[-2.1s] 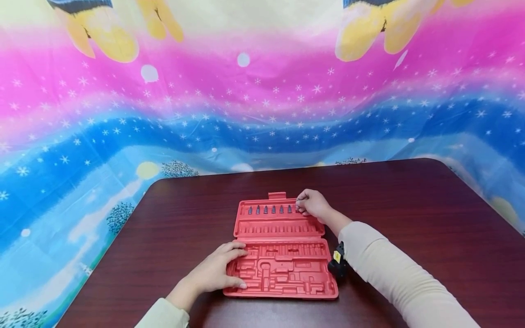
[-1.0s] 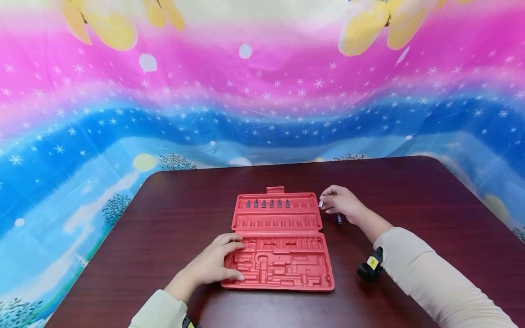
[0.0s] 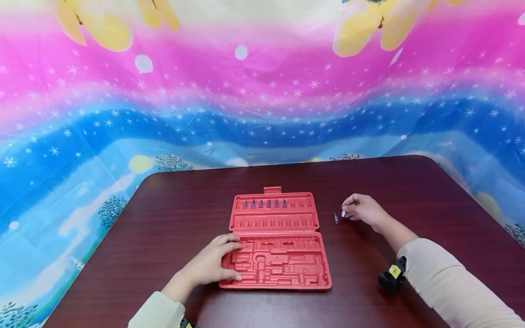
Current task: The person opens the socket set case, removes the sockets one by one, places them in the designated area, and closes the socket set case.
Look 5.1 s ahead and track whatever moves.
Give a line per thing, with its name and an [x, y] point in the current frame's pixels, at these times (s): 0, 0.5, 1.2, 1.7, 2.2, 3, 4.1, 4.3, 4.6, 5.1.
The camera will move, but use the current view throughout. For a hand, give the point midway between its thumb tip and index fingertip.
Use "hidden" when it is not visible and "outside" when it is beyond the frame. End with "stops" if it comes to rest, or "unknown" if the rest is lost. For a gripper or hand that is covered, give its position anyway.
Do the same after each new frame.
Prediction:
right hand: [347, 206] [348, 213] [345, 213] [346, 215] [347, 213] [337, 206] [301, 201] [295, 201] [287, 199] [284, 198]

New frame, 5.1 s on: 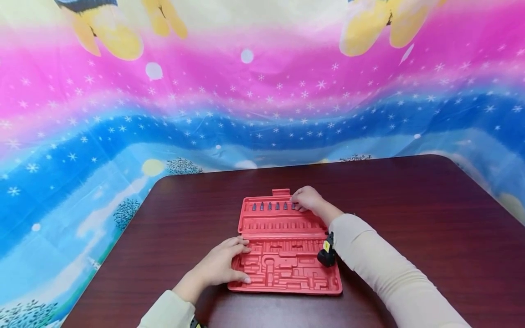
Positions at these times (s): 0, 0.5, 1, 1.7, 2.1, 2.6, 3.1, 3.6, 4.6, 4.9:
small metal bit socket: [294, 207] [294, 206] [294, 207] [294, 207] [294, 206] [297, 204] [314, 204] [333, 203] [364, 212] [365, 218]
right hand: [293, 200] [295, 199] [293, 201] [295, 205] [295, 203] [299, 201] [315, 201] [335, 201] [368, 207] [368, 213]

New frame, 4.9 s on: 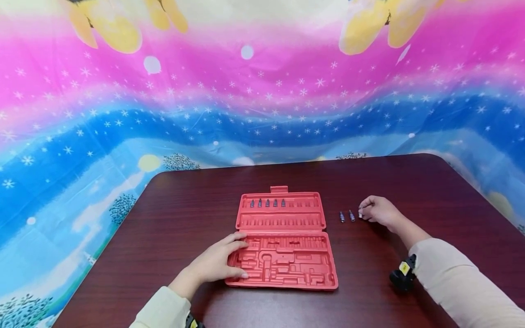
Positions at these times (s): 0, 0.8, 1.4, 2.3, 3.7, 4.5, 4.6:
right hand: [363, 210] [361, 212] [363, 212] [354, 204] [290, 200] [284, 195] [284, 194]

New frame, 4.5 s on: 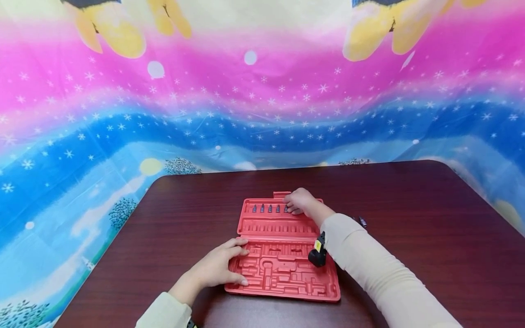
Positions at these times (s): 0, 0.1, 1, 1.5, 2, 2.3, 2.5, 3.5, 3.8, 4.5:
small metal bit socket: [286, 210] [286, 210] [287, 210] [287, 209] [287, 208] [285, 203] [289, 204] [324, 206] [338, 208] [367, 213]
right hand: [286, 200] [286, 199] [286, 203] [286, 205] [287, 204] [287, 201] [291, 200] [326, 202] [341, 202] [370, 207]

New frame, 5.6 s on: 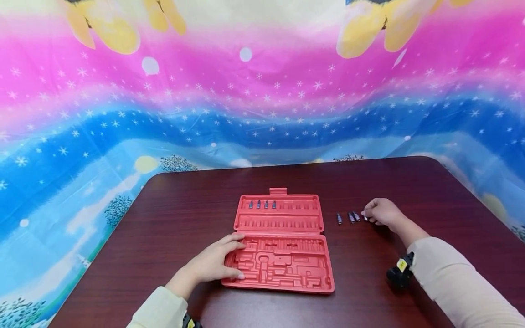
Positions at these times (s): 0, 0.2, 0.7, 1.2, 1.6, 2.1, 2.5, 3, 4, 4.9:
right hand: [366, 213] [367, 213] [369, 214] [367, 214] [369, 212] [363, 206] [344, 204] [319, 202] [283, 196] [273, 198]

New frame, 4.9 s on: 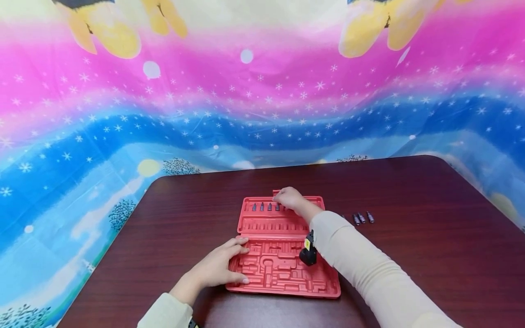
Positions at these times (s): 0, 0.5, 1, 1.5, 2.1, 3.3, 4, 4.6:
small metal bit socket: [277, 207] [278, 206] [278, 208] [278, 208] [279, 200] [319, 201] [360, 201] [381, 212]
right hand: [276, 200] [278, 198] [276, 201] [279, 209] [280, 199] [321, 195] [363, 196] [383, 207]

